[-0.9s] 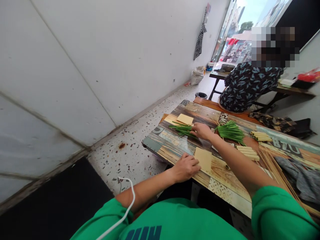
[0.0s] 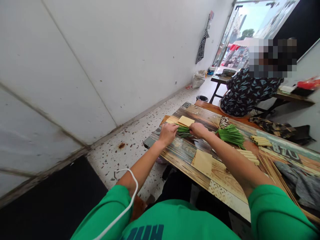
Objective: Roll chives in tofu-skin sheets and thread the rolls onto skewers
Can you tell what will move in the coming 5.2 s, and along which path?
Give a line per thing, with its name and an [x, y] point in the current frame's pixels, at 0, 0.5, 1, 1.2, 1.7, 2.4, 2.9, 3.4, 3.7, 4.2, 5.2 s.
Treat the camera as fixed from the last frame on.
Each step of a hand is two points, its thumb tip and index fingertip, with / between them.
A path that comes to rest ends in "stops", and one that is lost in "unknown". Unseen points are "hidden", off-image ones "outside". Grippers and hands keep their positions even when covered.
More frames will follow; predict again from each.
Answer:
small bunch of chives: hidden hidden [193, 132] [195, 132] [198, 138] [209, 155] [206, 164] [203, 165] hidden hidden [205, 167]
left hand: [178, 130]/[181, 128] [189, 131]/[188, 134] [190, 131]/[188, 135] [191, 133]/[188, 137] [198, 131]/[200, 132] [210, 155]/[210, 154] [203, 163]/[204, 166] [201, 166]/[200, 168] [199, 169]/[200, 169] [203, 165]/[201, 167] [204, 167]/[202, 168]
right hand: [190, 131]/[190, 132] [194, 132]/[192, 132] [194, 135]/[197, 137] [192, 135]/[197, 136] [197, 137]/[203, 138] [211, 157]/[211, 158] [210, 167]/[210, 172] [207, 169]/[204, 170] [205, 171]/[204, 172] [205, 168]/[205, 170] [208, 171]/[207, 173]

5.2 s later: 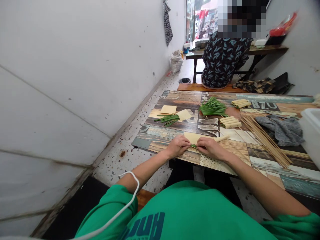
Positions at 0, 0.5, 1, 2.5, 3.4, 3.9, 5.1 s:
left hand: [192, 146]/[191, 147] [190, 145]/[190, 147] [190, 143]/[190, 142] [192, 143]/[188, 146] [190, 143]/[187, 145] [191, 140]/[188, 144] [193, 136]/[191, 137]
right hand: [197, 148]/[197, 150] [196, 144]/[197, 146] [192, 147]/[193, 149] [193, 143]/[195, 147] [193, 143]/[196, 146] [193, 141]/[195, 144] [198, 136]/[198, 135]

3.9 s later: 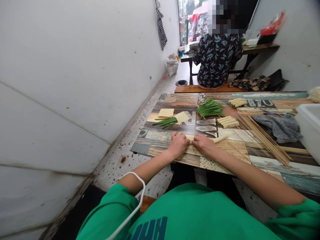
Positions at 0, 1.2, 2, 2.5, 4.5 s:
tofu-skin sheet: [190, 138] [192, 135] [194, 135] [194, 136] [224, 134]
tofu-skin chive roll: [219, 139] [219, 139] [202, 146] [202, 149] [227, 138]
bamboo skewer: hidden hidden [209, 151] [210, 154] [235, 136]
left hand: [190, 142]/[187, 146] [192, 138]/[190, 139] [192, 135]/[190, 139] [192, 136]/[191, 139] [229, 146]/[220, 138]
right hand: [192, 143]/[194, 146] [197, 137]/[196, 137] [217, 157]/[213, 156] [216, 159]/[214, 160] [233, 137]/[231, 138]

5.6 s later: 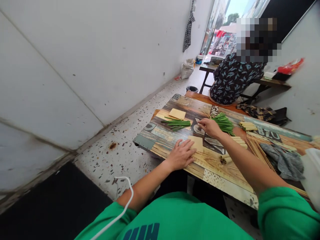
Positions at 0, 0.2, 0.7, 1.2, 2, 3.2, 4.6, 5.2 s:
tofu-skin sheet: [196, 144] [198, 149] [196, 152] [196, 152] [196, 152] [196, 152] [199, 148] [198, 150]
small bunch of chives: hidden hidden [182, 123] [186, 119] [191, 129] [199, 149] hidden hidden
left hand: [195, 159]/[196, 153] [195, 161]/[197, 158] [179, 129]/[183, 126] [183, 118]/[182, 122] [191, 129]/[194, 126] [197, 148]/[198, 146] [197, 154]/[195, 156] [196, 152]/[199, 149]
right hand: [199, 126]/[197, 124] [187, 126]/[184, 123] [187, 121]/[187, 122] [189, 121]/[188, 119] [189, 129]/[190, 130] [201, 150]/[198, 148] [199, 154]/[197, 157] [200, 152]/[200, 157]

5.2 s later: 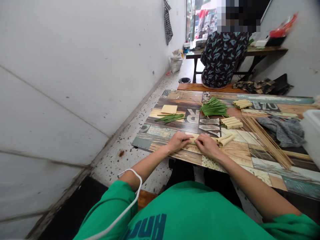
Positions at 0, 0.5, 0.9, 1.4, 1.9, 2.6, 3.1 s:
left hand: [192, 142]/[194, 138] [191, 143]/[191, 143] [193, 143]/[190, 144] [191, 143]/[190, 143] [190, 141]/[187, 145] [191, 142]/[187, 146] [190, 139]/[188, 143]

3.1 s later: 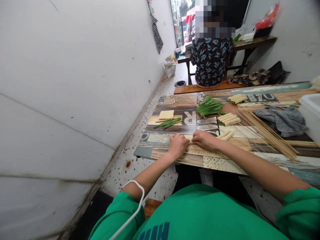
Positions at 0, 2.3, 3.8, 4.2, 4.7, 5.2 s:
tofu-skin sheet: [225, 134] [225, 134] [199, 145] [196, 139] [218, 130] [223, 135]
tofu-skin sheet: [190, 138] [193, 138] [194, 138] [193, 138] [216, 128] [220, 134]
tofu-skin chive roll: [227, 136] [227, 136] [201, 148] [198, 142] [220, 133] [225, 138]
bamboo skewer: hidden [236, 139] [209, 150] [203, 145] [227, 136] [233, 140]
left hand: [190, 142]/[188, 146] [193, 140]/[192, 142] [193, 140]/[192, 144] [197, 144]/[192, 146] [216, 139]/[214, 137] [191, 139]/[191, 142]
right hand: [192, 142]/[193, 145] [242, 144]/[241, 146] [214, 153]/[213, 157] [206, 146]/[208, 151] [231, 141]/[228, 142] [207, 116]/[205, 117]

